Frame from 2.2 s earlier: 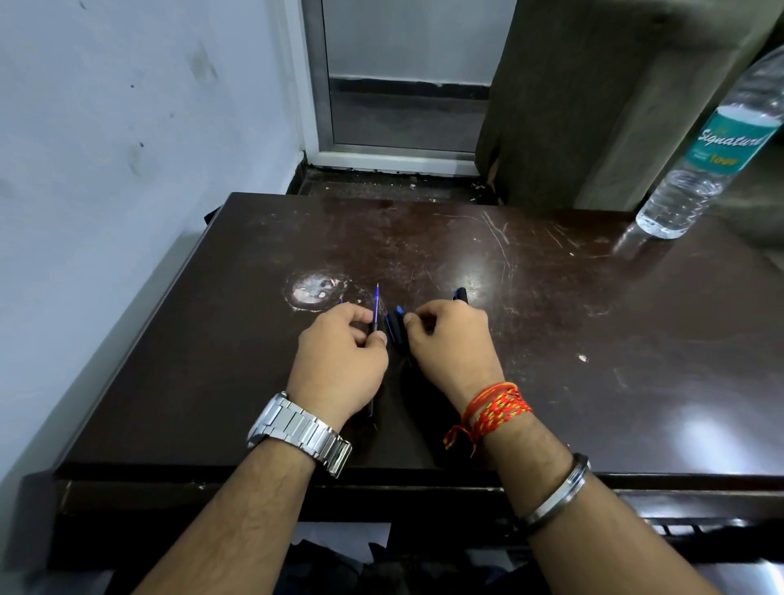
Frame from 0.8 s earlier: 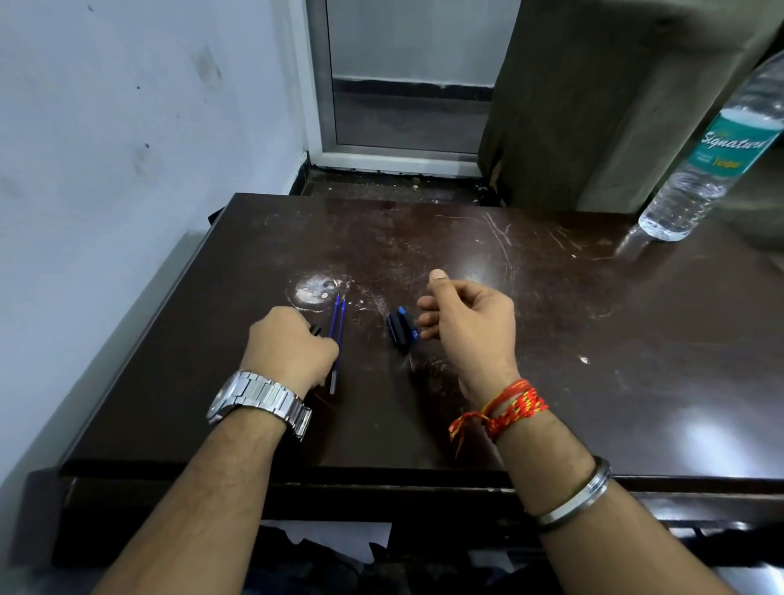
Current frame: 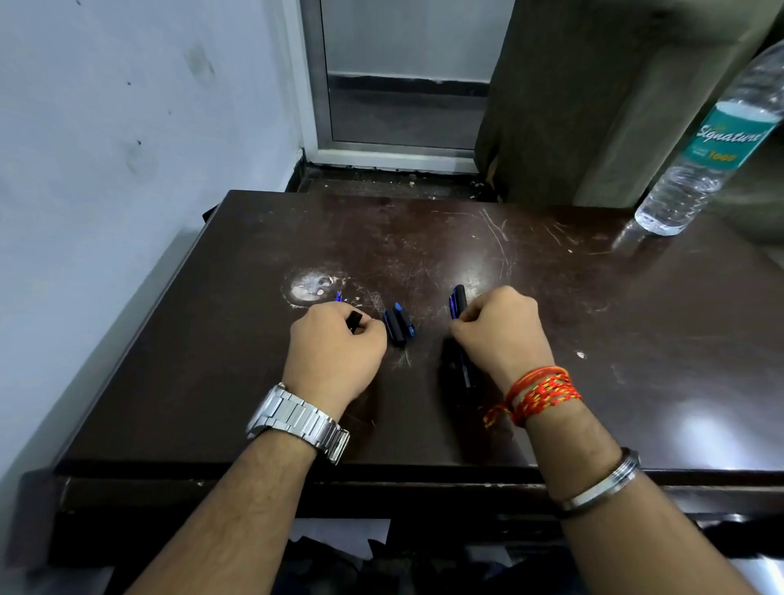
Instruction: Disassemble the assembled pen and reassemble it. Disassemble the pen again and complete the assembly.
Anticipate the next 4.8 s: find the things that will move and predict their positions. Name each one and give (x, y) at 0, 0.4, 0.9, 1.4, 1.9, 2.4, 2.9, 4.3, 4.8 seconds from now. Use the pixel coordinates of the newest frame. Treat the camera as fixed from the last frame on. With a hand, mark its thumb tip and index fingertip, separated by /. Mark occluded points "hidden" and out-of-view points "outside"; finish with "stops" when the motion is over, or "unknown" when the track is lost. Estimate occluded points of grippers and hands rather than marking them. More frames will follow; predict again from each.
black pen barrel: (353, 323) (356, 323) (396, 362) (399, 364) (397, 356) (379, 345) (382, 345) stops
blue ink refill: (452, 308) (451, 313) (441, 271) (431, 265) (406, 267) (382, 287) (385, 293) hidden hidden
black pen grip with blue tip: (403, 321) (403, 321) (403, 321) (403, 321) (403, 321) (403, 321) (426, 319) (382, 286) (384, 284)
left hand: (366, 320)/(375, 335) (370, 319)/(377, 335) (423, 337)/(414, 335) (430, 342)/(417, 330) (422, 340)/(410, 338) (404, 319)/(380, 286) (406, 325)/(386, 301) (402, 324)/(377, 279) (408, 320)/(376, 270)
right hand: (460, 319)/(460, 322) (449, 325)/(464, 322) (447, 257)/(439, 281) (438, 253)/(430, 268) (404, 279)/(406, 304) (414, 319)/(421, 302) (424, 317)/(436, 323) (391, 293)/(378, 292) (385, 287)/(416, 299)

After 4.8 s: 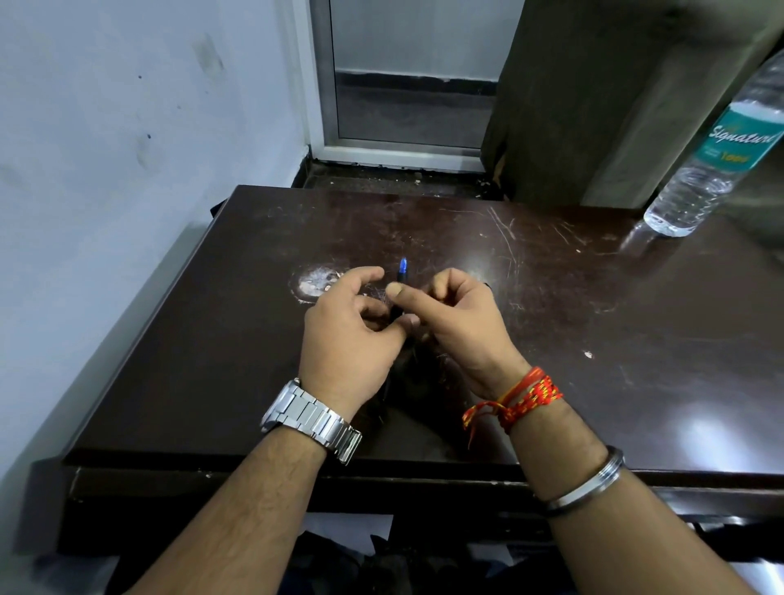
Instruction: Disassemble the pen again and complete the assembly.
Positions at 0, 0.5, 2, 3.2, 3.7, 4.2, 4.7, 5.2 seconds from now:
black pen barrel: (394, 337) (393, 332) (394, 322) (377, 316) (398, 352) (390, 324) (385, 328) (409, 334)
black pen grip with blue tip: (402, 277) (403, 279) (411, 317) (404, 290) (404, 279) (396, 274) (391, 290) (420, 302)
black pen cap with blue clip: hidden hidden hidden hidden hidden hidden (412, 316) (450, 253)
left hand: (417, 316)/(386, 267) (419, 316)/(388, 269) (381, 319)/(403, 271) (390, 314)/(390, 268) (407, 308)/(387, 266) (397, 305)/(378, 278) (396, 317)/(380, 288) (420, 333)/(412, 318)
right hand: (394, 283)/(426, 296) (401, 290)/(428, 271) (410, 293)/(410, 286) (397, 296)/(390, 290) (400, 284)/(384, 287) (401, 270)/(391, 295) (413, 322)/(417, 326) (439, 259)/(429, 256)

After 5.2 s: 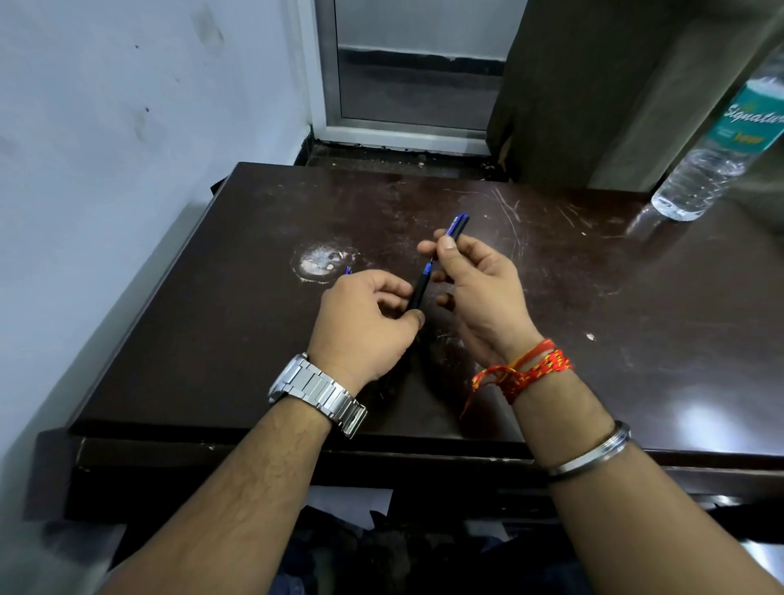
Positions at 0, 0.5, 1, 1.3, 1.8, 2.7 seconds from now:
black pen barrel: (412, 313) (409, 306) (394, 291) (396, 294) (388, 293) (468, 300)
black pen cap with blue clip: (454, 231) (448, 229) (413, 238) (419, 242) (407, 250) (471, 275)
left hand: (423, 312)/(415, 296) (422, 306)/(412, 284) (399, 278)/(387, 256) (403, 284)/(389, 266) (390, 285)/(374, 270) (429, 312)/(413, 296)
right hand: (444, 237)/(433, 234) (438, 235)/(453, 206) (399, 256)/(413, 219) (396, 249)/(418, 228) (382, 266)/(414, 250) (464, 298)/(462, 295)

